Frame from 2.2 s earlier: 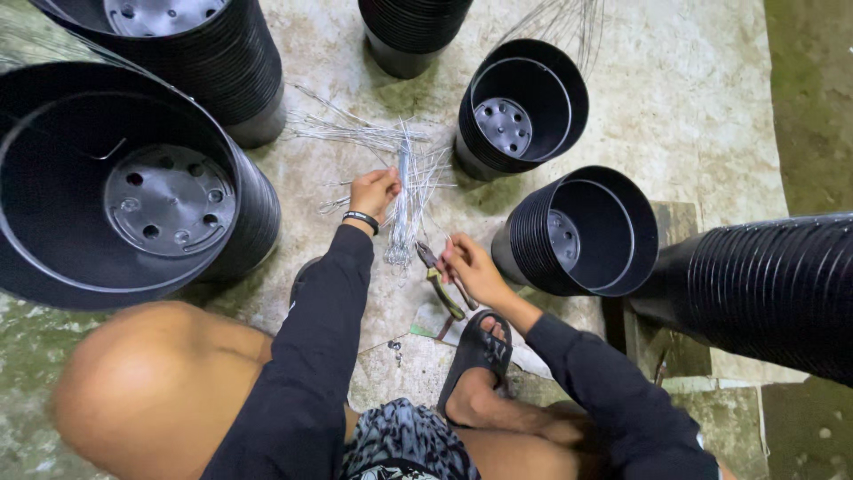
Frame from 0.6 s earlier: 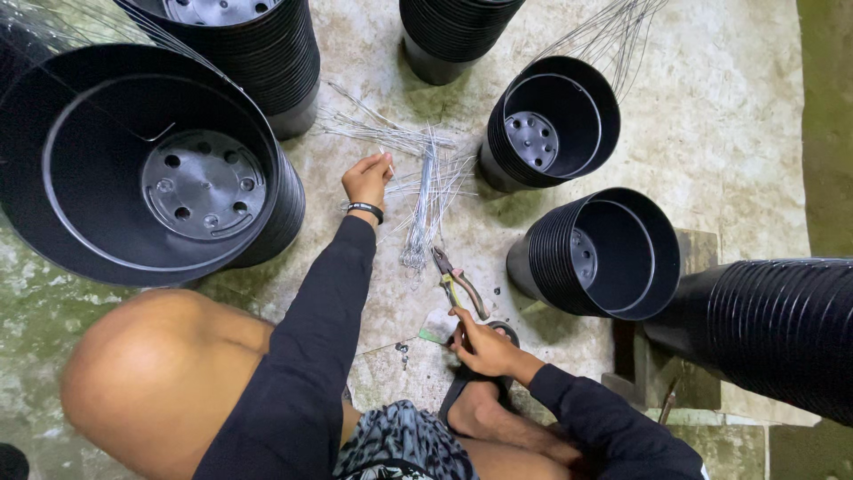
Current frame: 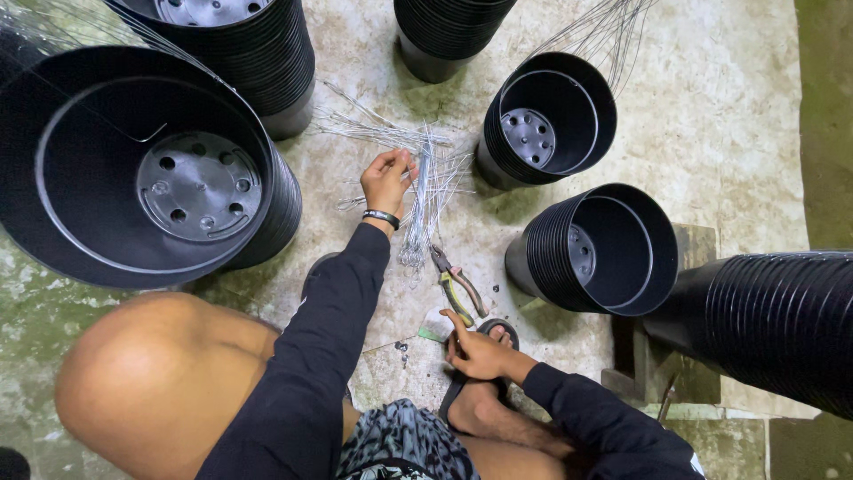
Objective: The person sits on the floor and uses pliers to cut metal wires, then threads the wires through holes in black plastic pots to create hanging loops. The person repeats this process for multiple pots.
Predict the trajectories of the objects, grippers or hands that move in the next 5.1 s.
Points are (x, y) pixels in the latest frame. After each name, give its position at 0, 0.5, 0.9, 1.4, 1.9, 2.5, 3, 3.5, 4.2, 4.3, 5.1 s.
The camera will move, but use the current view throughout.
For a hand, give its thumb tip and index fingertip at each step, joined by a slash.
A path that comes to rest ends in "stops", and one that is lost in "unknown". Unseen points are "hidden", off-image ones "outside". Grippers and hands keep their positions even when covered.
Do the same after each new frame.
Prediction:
thin wire hanger with hook: (404, 168) (412, 171) (412, 175) (429, 181) (454, 207) (459, 239) (430, 257) (426, 262) (426, 261) (427, 262) (427, 272)
left hand: (407, 144)/(405, 143) (416, 145)/(415, 143) (417, 149)/(415, 147) (437, 161)/(436, 160) (468, 196)/(468, 195) (473, 233)/(474, 231) (445, 255)/(446, 259) (440, 261)/(441, 263) (441, 261)/(443, 262) (440, 261)/(442, 262) (442, 273)/(444, 274)
right hand: (454, 360)/(442, 311) (450, 364)/(443, 312) (446, 369)/(438, 314) (451, 311)/(463, 279) (448, 295)/(464, 275) (461, 292)/(452, 283) (464, 301)/(451, 282) (451, 298)/(435, 281) (446, 293)/(438, 281) (445, 293)/(437, 281) (437, 299)/(433, 296)

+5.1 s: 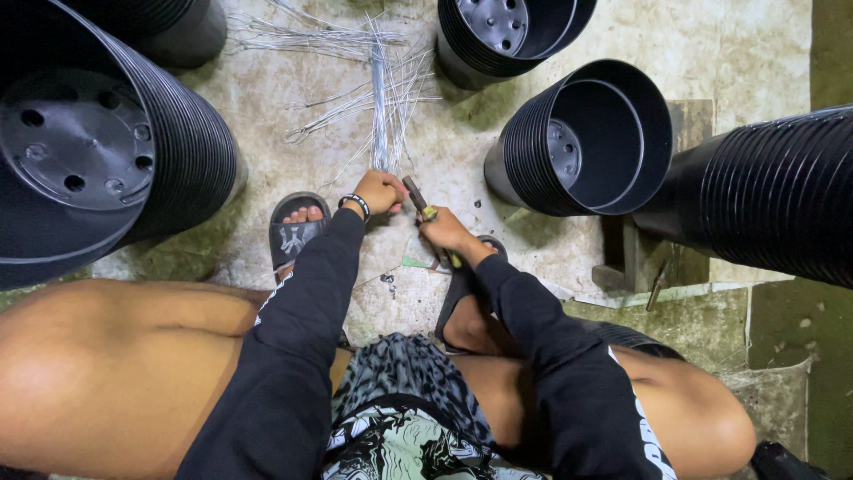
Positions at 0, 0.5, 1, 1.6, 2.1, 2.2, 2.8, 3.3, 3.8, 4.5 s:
thin wire hanger with hook: (396, 193) (398, 198) (399, 197) (399, 194) (397, 193) (397, 191) (393, 190) (395, 192) (393, 190) (407, 177)
left hand: (412, 191)/(414, 192) (412, 195)/(414, 196) (417, 195)/(416, 194) (414, 194)/(412, 194) (404, 193)/(407, 194) (405, 193)/(408, 193) (404, 188)/(409, 187) (408, 191)/(410, 190) (400, 187)/(406, 189) (429, 170)/(428, 169)
right hand: (410, 220)/(405, 218) (402, 219)/(409, 221) (405, 212)/(414, 216) (406, 209)/(414, 212) (398, 219)/(408, 223) (405, 213)/(414, 214) (397, 211)/(407, 212) (409, 208)/(419, 209) (400, 215)/(409, 217) (421, 213)/(426, 187)

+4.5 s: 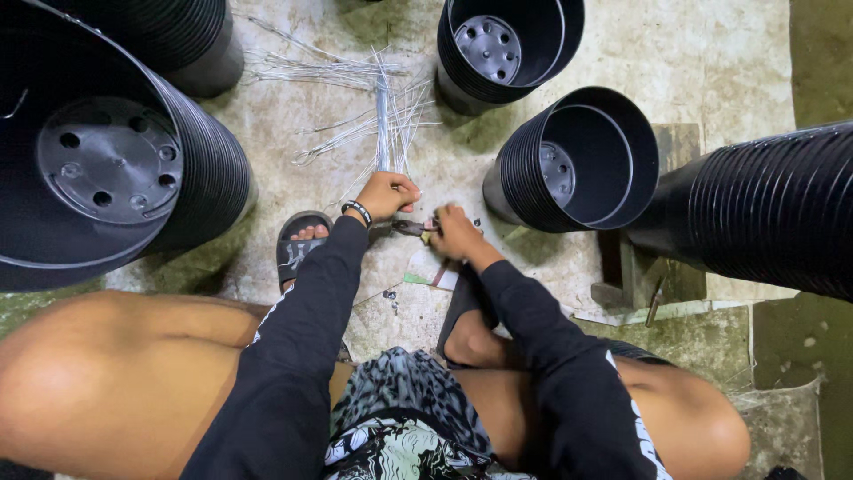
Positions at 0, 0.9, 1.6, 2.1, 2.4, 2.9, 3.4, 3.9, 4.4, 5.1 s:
thin wire hanger with hook: (408, 197) (446, 162) (448, 192) (451, 207) (452, 207) (451, 205) (443, 206) (441, 207) (427, 205) (438, 223)
left hand: (429, 191)/(429, 190) (455, 165)/(453, 169) (453, 197)/(453, 196) (445, 203)/(453, 205) (447, 207)/(450, 207) (448, 207)/(451, 211) (443, 203)/(449, 208) (442, 207)/(445, 211) (437, 193)/(431, 197) (435, 224)/(427, 235)
right hand: (422, 232)/(426, 208) (468, 161)/(472, 157) (471, 180)/(468, 193) (464, 205)/(463, 226) (465, 213)/(464, 228) (457, 212)/(470, 226) (447, 211)/(455, 215) (448, 212)/(451, 212) (429, 204)/(441, 203) (452, 188)/(453, 186)

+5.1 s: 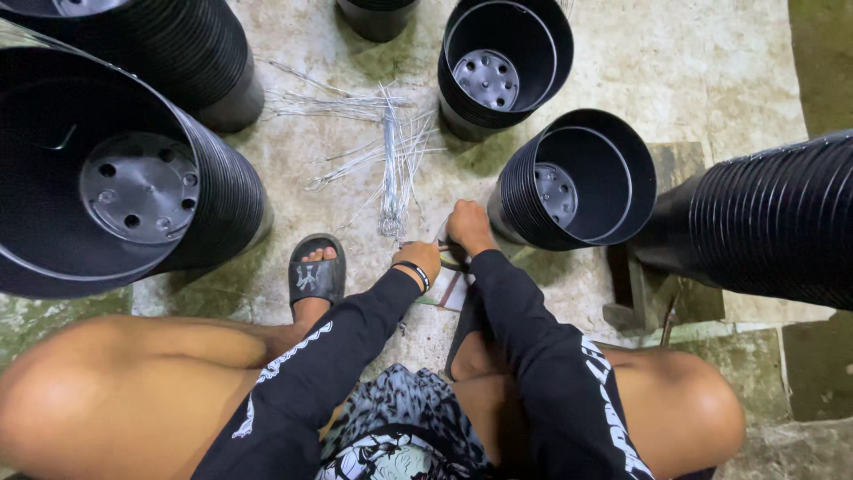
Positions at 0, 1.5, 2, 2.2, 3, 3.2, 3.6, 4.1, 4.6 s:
thin wire hanger with hook: (441, 243) (414, 182) (410, 176) (411, 154) (430, 143) (442, 147) (446, 152) (446, 155) (448, 148)
left hand: (438, 243)/(431, 254) (377, 199)/(380, 190) (363, 152)/(366, 149) (383, 127)/(384, 112) (423, 119)/(435, 63) (436, 123)/(445, 73) (441, 135)/(449, 103) (441, 145)/(449, 129) (445, 145)/(455, 128)
right hand: (454, 209)/(456, 207) (437, 175)/(442, 178) (430, 180)/(436, 187) (428, 183)/(434, 199) (442, 171)/(441, 155) (442, 166)/(446, 160) (444, 161)/(444, 169) (442, 166)/(446, 173) (445, 156)/(448, 167)

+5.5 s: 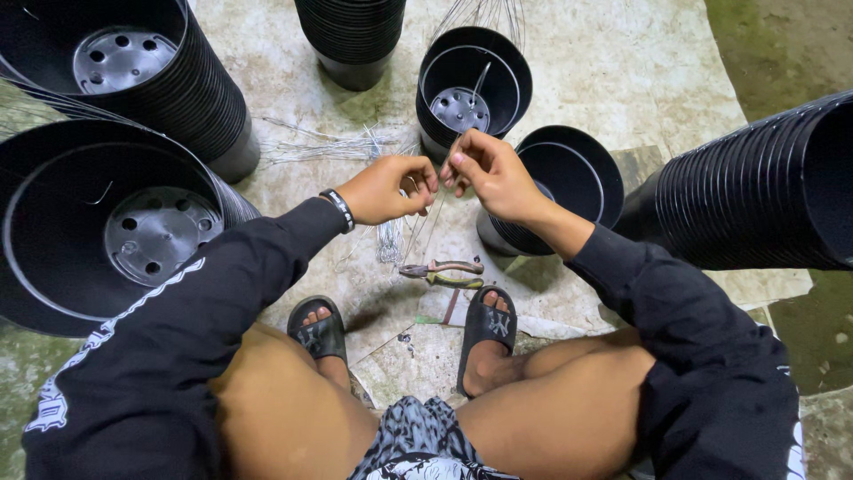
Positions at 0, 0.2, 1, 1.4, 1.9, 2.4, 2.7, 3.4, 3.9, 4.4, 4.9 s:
thin wire hanger with hook: (448, 173) (458, 154) (451, 173) (449, 160) (453, 168) (453, 189) (454, 202) (453, 202) (455, 199) (447, 186) (451, 191)
left hand: (428, 195)/(429, 193) (424, 222)/(425, 217) (449, 187)/(444, 186) (434, 189)/(427, 193) (431, 192)/(425, 195) (446, 188)/(448, 183) (443, 200)/(446, 196) (446, 200)/(450, 190) (451, 202)/(453, 181) (443, 187)/(446, 169) (449, 190)/(450, 173)
right hand: (454, 155)/(453, 163) (471, 135)/(470, 142) (456, 164)/(454, 170) (456, 178)/(456, 184) (466, 183)/(467, 193) (465, 225)/(468, 229) (469, 239)/(468, 242) (464, 239)/(466, 243) (462, 234)/(466, 239) (463, 211)/(464, 212) (452, 201)/(458, 198)

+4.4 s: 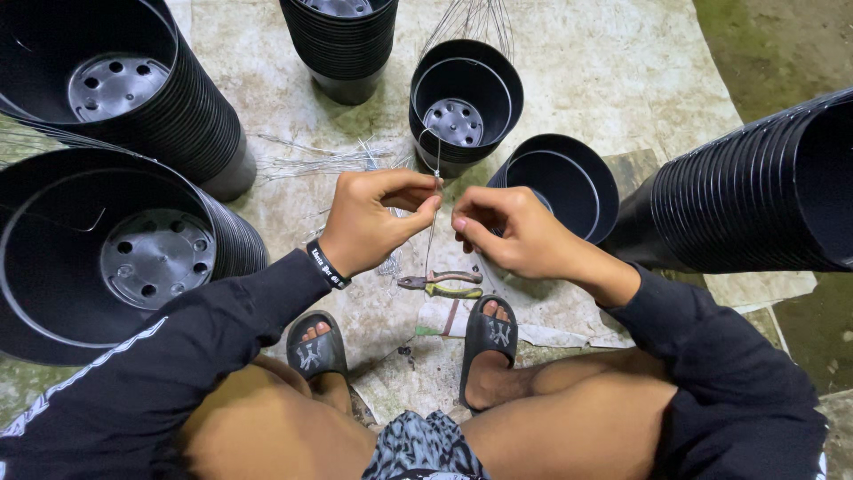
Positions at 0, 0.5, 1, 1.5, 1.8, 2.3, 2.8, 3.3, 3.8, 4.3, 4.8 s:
left hand: (434, 201)/(436, 183) (441, 204)/(441, 187) (446, 201)/(444, 181) (440, 223)/(452, 180) (438, 221)/(451, 177) (455, 234)/(437, 223) (432, 227)/(427, 219) (444, 200)/(438, 195) (445, 219)/(444, 214) (449, 219)/(436, 216) (435, 199)/(436, 195)
right hand: (456, 224)/(456, 226) (445, 214)/(450, 211) (448, 210)/(445, 210) (451, 207)/(446, 205) (451, 207)/(442, 201) (449, 198)/(447, 203) (464, 201)/(464, 205) (442, 215)/(439, 219) (454, 215)/(442, 190) (445, 202)/(454, 202) (445, 216)/(443, 211)

